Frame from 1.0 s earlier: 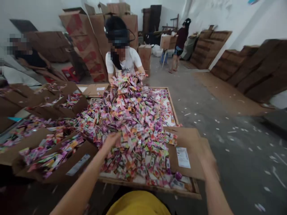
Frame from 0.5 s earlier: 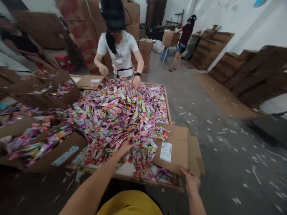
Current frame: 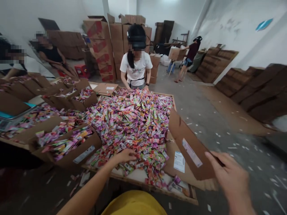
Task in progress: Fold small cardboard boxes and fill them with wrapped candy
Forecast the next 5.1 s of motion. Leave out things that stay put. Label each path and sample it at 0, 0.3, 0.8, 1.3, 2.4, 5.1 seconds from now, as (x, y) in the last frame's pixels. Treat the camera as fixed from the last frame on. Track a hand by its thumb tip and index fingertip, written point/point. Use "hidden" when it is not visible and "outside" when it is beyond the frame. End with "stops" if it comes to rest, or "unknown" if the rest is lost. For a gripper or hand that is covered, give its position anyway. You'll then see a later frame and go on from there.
small brown cardboard box with white label: (191, 146) (132, 159) (121, 160) (125, 159) (124, 161) hidden
left hand: (139, 159)/(136, 157) (105, 135)/(106, 132) (99, 154)/(93, 139) (114, 151)/(111, 136) (117, 162)/(118, 156) (119, 141)/(126, 132)
right hand: (208, 155)/(208, 154) (153, 161)/(152, 159) (137, 154)/(139, 157) unknown

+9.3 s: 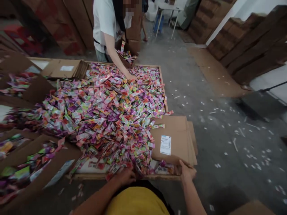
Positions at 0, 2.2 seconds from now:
left hand: (137, 178)/(133, 176) (85, 177)/(87, 165)

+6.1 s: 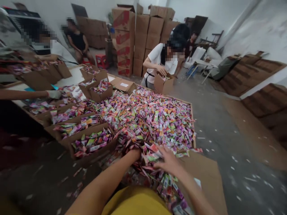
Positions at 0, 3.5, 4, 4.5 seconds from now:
small brown cardboard box with white label: (141, 167) (90, 151) stops
small brown cardboard box with white label: (203, 182) hidden (210, 178) (156, 190)
left hand: (146, 154)/(144, 153) (157, 159)/(157, 154) (131, 191)/(131, 187) (138, 155)/(135, 147)

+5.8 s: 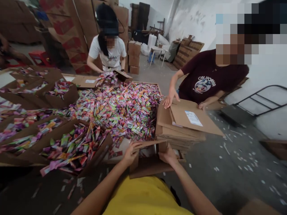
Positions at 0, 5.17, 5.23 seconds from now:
small brown cardboard box with white label: (149, 159) (136, 127) (137, 128)
left hand: (137, 151)/(140, 144) (122, 141)/(128, 140) (121, 141)/(127, 140)
right hand: (160, 155)/(163, 144) (134, 109)/(134, 102) (133, 111)/(134, 104)

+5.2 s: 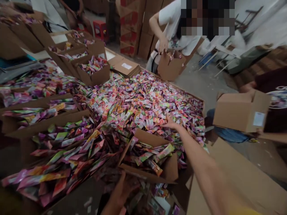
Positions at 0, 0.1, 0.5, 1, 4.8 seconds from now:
small brown cardboard box with white label: (40, 118) (40, 118) (40, 118) (40, 118) (23, 107)
small brown cardboard box with white label: (150, 158) (150, 160) (150, 158) (155, 167) hidden
left hand: (123, 171)/(131, 170) (121, 169)/(130, 167) (125, 165)/(131, 163) (124, 166)/(131, 165) outside
right hand: (159, 129)/(163, 118) (155, 129)/(161, 119) (166, 124)/(169, 121) (141, 169)/(136, 163) unknown

